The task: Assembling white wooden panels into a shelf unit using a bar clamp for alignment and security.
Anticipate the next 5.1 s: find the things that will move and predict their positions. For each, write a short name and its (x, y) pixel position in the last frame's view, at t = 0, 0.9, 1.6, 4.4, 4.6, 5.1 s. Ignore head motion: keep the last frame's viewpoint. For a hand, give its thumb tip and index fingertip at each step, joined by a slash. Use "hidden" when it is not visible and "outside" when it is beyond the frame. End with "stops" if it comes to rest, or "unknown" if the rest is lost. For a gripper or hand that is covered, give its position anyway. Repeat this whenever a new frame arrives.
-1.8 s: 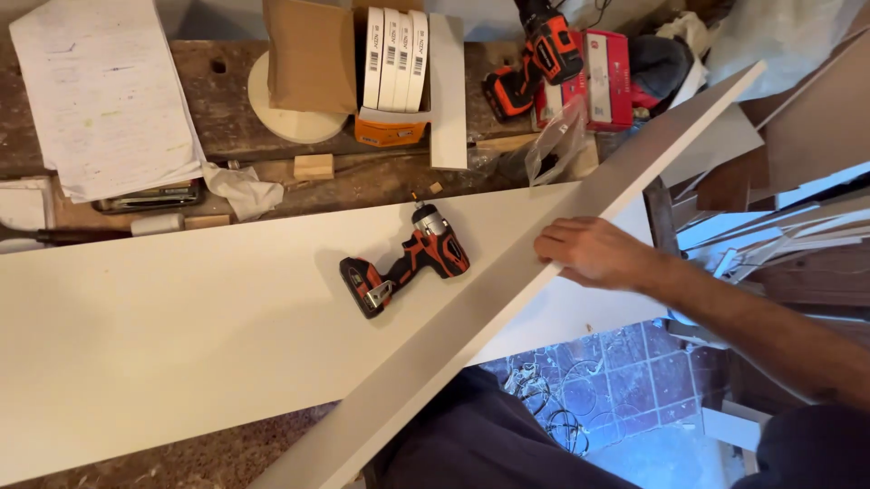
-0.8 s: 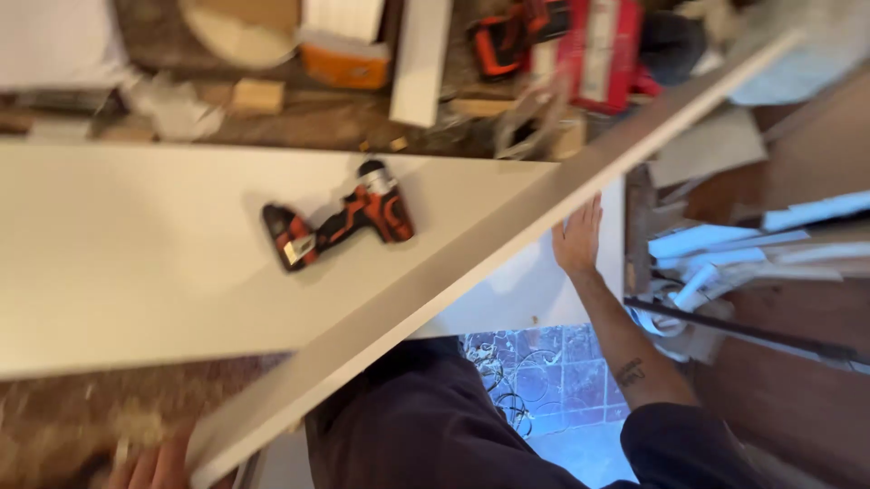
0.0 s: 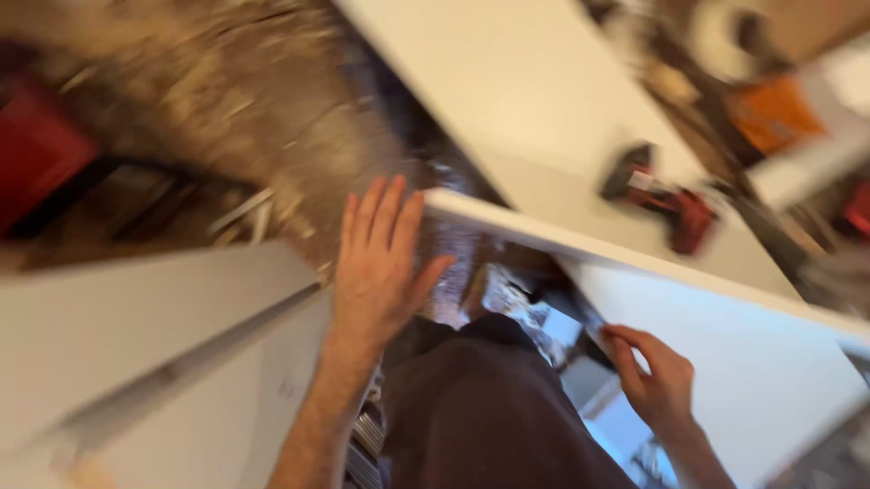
long white panel: (231, 414) (231, 414) (228, 409) (298, 34) outside outside
left hand: (447, 264)/(415, 204) outside outside (162, 263)/(140, 250) (296, 139)/(267, 127) (394, 18)/(367, 21)
right hand: (611, 345)/(604, 334) (321, 303)/(316, 303) (169, 370)/(172, 356) outside outside outside

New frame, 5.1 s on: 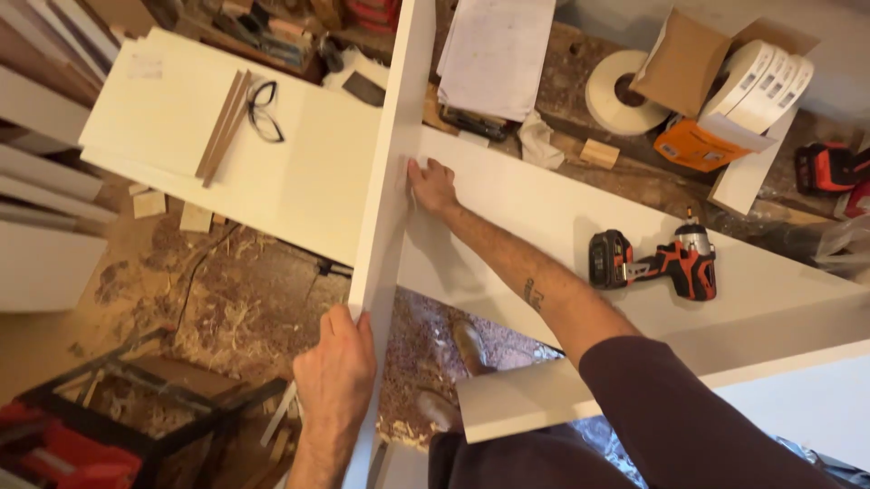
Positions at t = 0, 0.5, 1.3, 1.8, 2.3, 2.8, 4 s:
long white panel: (397, 170) (367, 185) (347, 206) (353, 188) (357, 175) (378, 139) (415, 80)
red plastic drawer box: (374, 14) (374, 14) (374, 14) (374, 14) (374, 14) (374, 14) outside
left hand: (370, 318)/(349, 331) (354, 269)/(341, 270) (368, 217)/(355, 202) (369, 213)/(354, 160) (358, 218)/(350, 152) (283, 23)/(289, 32) outside
right hand: (413, 161)/(431, 162) (404, 262)/(415, 261) (245, 441)/(312, 360) (282, 379)/(334, 323) (276, 414)/(321, 372) (289, 357)/(337, 334) (315, 230)/(338, 230)

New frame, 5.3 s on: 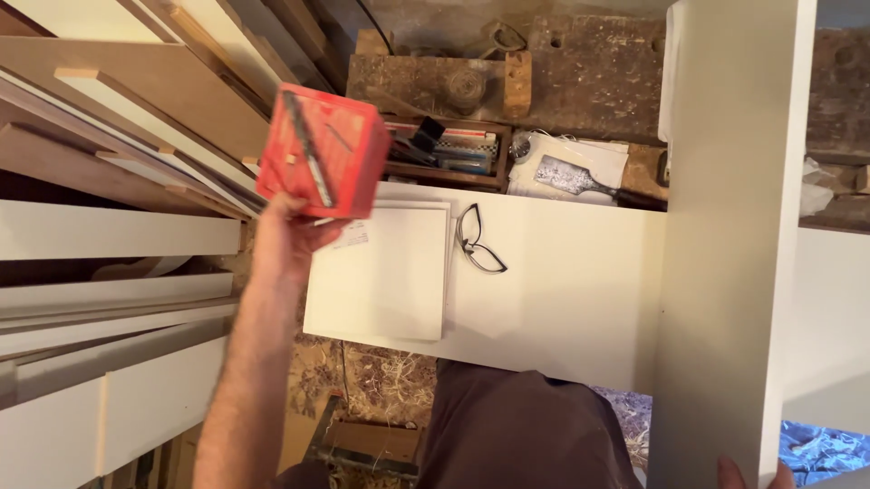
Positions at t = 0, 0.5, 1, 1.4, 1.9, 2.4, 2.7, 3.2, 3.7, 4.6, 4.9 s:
long white panel: hidden hidden (735, 228) (729, 233) (692, 248) (714, 244) (720, 250) (685, 198) (682, 179) (751, 206) (790, 204)
red plastic drawer box: (324, 152) (310, 61) (351, 57) (350, 66) (343, 67) (343, 67) (343, 67) (343, 67) (343, 67) hidden hidden
left hand: (307, 193)/(318, 192) (292, 80)/(302, 90) (323, 65)/(336, 72) (321, 72)/(328, 80) (556, 200)/(572, 149) (749, 392)/(784, 404) (758, 385)/(783, 395) (748, 321)/(776, 325) (769, 292)/(782, 293) (835, 268)/(849, 268) outside

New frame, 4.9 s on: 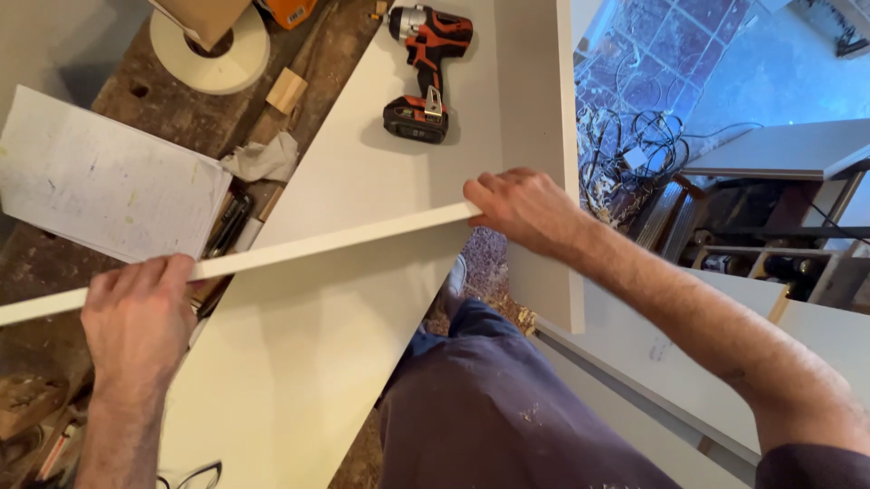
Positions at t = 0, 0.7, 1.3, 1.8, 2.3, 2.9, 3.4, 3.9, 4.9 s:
long white panel: (150, 283) (195, 214) (254, 210) (282, 198) (277, 210) (317, 215) (317, 215) (317, 215) (187, 197)
short white wood strip: hidden hidden hidden outside outside outside outside (252, 70) outside
left hand: (189, 273)/(185, 273) (211, 204)/(200, 207) (272, 212)/(221, 165) (319, 162)/(221, 188) (314, 156)/(235, 216) (315, 224)/(242, 292) outside outside (113, 437)/(38, 457)
right hand: (471, 219)/(480, 202) (487, 178)/(501, 151) (484, 183)/(490, 155) (500, 177)/(474, 144) outside outside outside unknown

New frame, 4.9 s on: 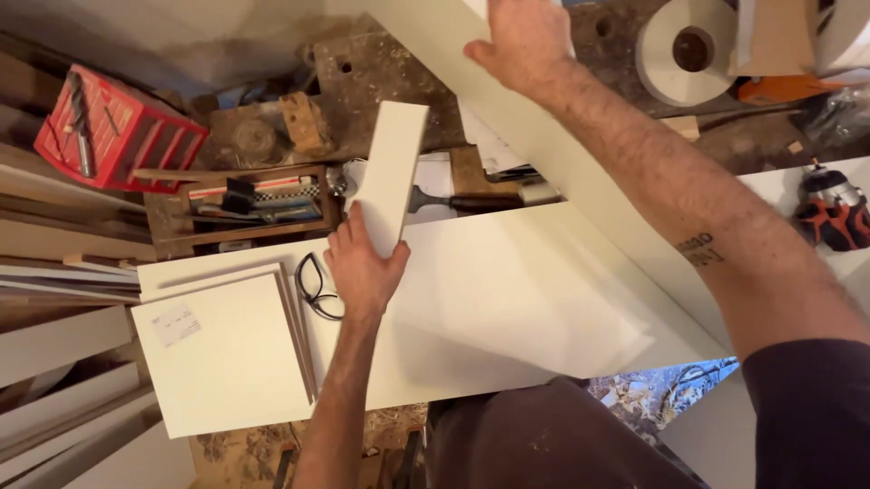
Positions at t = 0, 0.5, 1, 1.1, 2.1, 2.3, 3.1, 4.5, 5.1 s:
long white panel: (714, 435) (714, 435) (714, 435) (714, 435) (714, 435) (714, 435) (714, 435) outside outside
long white panel: (571, 136) (579, 156) (578, 153) (574, 146) (568, 161) (561, 146) (816, 358) stops
short white wood strip: (390, 174) (402, 139) (411, 102) (416, 96) (404, 83) (411, 101) (846, 369) hidden hidden
left hand: (403, 247)/(355, 206) (407, 208)/(368, 163) (419, 156)/(381, 109) (424, 141)/(387, 94) (425, 151)/(383, 102) (449, 166)/(407, 109) (861, 482)/(844, 413) outside outside
right hand: (465, 51)/(502, 11) (471, 46)/(504, 11) (469, 36)/outside (470, 34)/outside (514, 83)/(535, 41) (606, 145)/(636, 91) outside outside outside

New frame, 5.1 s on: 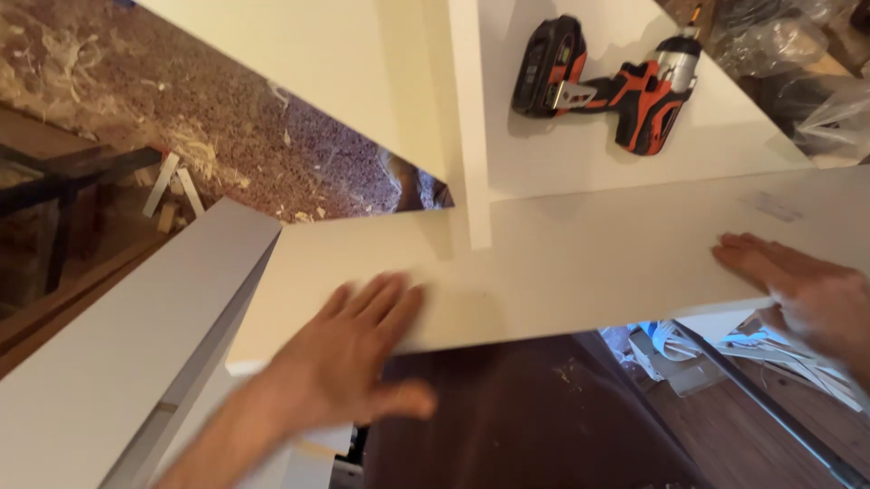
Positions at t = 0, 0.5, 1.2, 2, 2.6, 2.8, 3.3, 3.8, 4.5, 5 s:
long white panel: (680, 244) (689, 266) (698, 261) (763, 274) (722, 250) (712, 245) (722, 233) (722, 237) (713, 239) (736, 242)
long white panel: (449, 75) (449, 75) (449, 75) (455, 51) (449, 55) (442, 46) (454, 34) (454, 31) (446, 25) (468, 30)
left hand: (435, 389)/(427, 285) (409, 201)/(450, 184) (385, 338)/(381, 284) (498, 253)/(436, 224) (446, 208)/(414, 220) (460, 201)/(425, 201) (440, 203)/(425, 219) (420, 203)/(449, 198) (417, 195)/(423, 190) (406, 201)/(460, 196)
right hand: (770, 298)/(715, 248) (768, 309)/(725, 252) (779, 270)/(737, 221) (544, 229)/(531, 164) (468, 231)/(477, 155) (472, 236)/(481, 160) (481, 239)/(486, 159) (482, 238)/(488, 158) (459, 203)/(493, 91) (488, 170)/(530, 149)

